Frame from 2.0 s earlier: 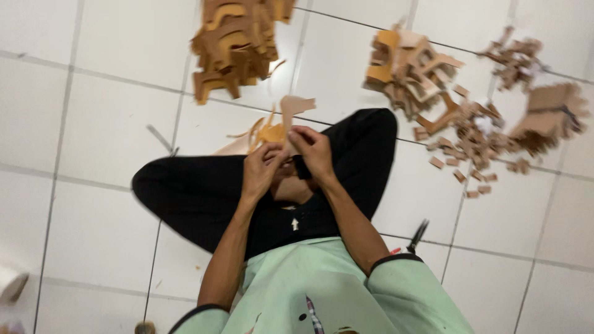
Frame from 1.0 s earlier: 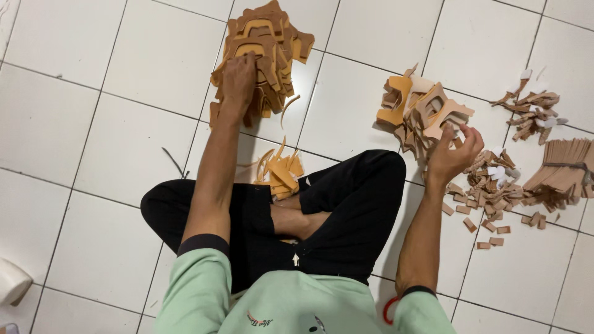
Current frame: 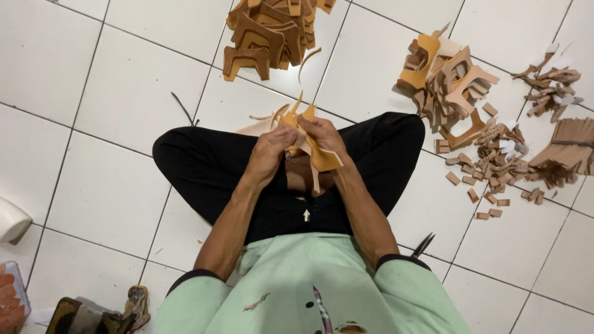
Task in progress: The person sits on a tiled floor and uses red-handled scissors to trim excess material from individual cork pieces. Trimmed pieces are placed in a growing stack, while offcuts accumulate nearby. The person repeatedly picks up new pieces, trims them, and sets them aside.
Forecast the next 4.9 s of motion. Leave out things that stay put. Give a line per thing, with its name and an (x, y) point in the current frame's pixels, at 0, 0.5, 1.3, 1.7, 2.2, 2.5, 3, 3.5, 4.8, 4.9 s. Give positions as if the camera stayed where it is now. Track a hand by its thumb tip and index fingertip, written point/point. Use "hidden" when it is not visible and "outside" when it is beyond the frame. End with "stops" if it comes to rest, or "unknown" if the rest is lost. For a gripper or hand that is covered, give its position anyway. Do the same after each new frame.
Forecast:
tan H-shaped cork piece: (304, 147) (289, 118) (295, 141) (305, 126) (474, 69) (468, 74) (465, 69) stops
tan H-shaped cork piece: (258, 31) (258, 31) (258, 31) (258, 31) (258, 31) (257, 20) (292, 88) (304, 141) (305, 152) (305, 151)
tan H-shaped cork piece: (246, 57) (246, 57) (246, 57) (246, 57) (246, 57) (246, 57) (266, 73) (255, 66) stops
yellow backing paper: (320, 155) (288, 100) (280, 118) hidden hidden hidden hidden hidden hidden hidden
yellow backing paper: hidden hidden hidden hidden hidden hidden hidden (317, 148) (294, 128) (293, 127)
left hand: (292, 132)/(302, 134) (264, 126)/(272, 118) (295, 114)/(290, 119) (296, 119)/(295, 110) (295, 65)/(287, 43) (267, 30)/(277, 14) (291, 97)/(287, 77) (291, 129)/(302, 126) (298, 118)/(301, 116) (297, 115)/(301, 113)
right hand: (303, 115)/(295, 127) (317, 105)/(306, 101) (303, 131)/(295, 126) (299, 130)/(304, 122) (451, 82)/(450, 88) (451, 86)/(458, 87) (292, 109)/(306, 82) (304, 115)/(296, 120) (314, 124)/(311, 116) (313, 125)/(310, 118)

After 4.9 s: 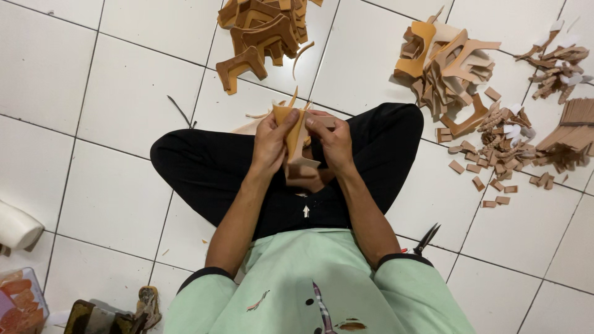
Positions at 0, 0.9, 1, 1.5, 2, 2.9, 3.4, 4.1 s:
tan H-shaped cork piece: (302, 147) (302, 137) (302, 136) (301, 142) (464, 48) (449, 49) stops
tan H-shaped cork piece: (239, 64) (239, 64) (239, 64) (239, 64) (251, 56) (304, 151) (283, 108) (292, 148)
yellow backing paper: hidden hidden hidden hidden hidden (317, 147) (286, 93) (278, 113)
left hand: (292, 111)/(297, 109) (282, 111)/(279, 98) (296, 123)/(293, 109) (299, 116)/(296, 110) (250, 59)/(246, 38) (291, 129)/(299, 128) (254, 112)/(261, 102) (290, 109)/(291, 113)
right hand: (310, 120)/(306, 113) (304, 124)/(298, 119) (301, 123)/(296, 116) (303, 142)/(303, 138) (458, 47)/(465, 50) (305, 116)/(299, 120) (310, 108)/(303, 97) (302, 125)/(292, 118)

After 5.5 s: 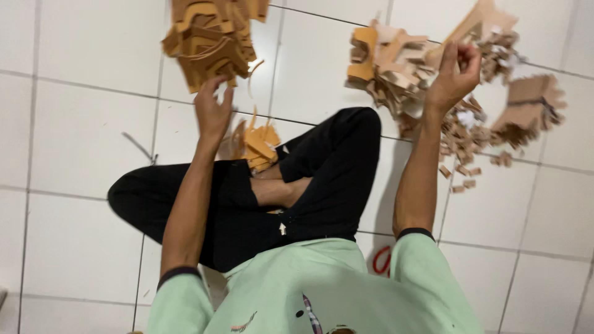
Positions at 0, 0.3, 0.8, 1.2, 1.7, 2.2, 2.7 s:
tan H-shaped cork piece: (467, 30) (422, 62) stops
tan H-shaped cork piece: (213, 58) (212, 51) (263, 139) (275, 175) (248, 136) (258, 169) (269, 168)
yellow backing paper: hidden hidden hidden (287, 164) (251, 120) (247, 130) (251, 144)
left hand: (233, 83)/(226, 72) (220, 41)/(220, 20) (261, 139)/(256, 121) (259, 158)/(267, 151) (225, 141)/(229, 128) (258, 131)/(257, 131) (255, 140)/(240, 125)
right hand: (448, 40)/(447, 44) (422, 71)/(422, 73) (257, 143)/(263, 123) (270, 141)/(266, 145) (278, 130)/(268, 126) (272, 142)/(269, 136) (267, 142)/(265, 137)

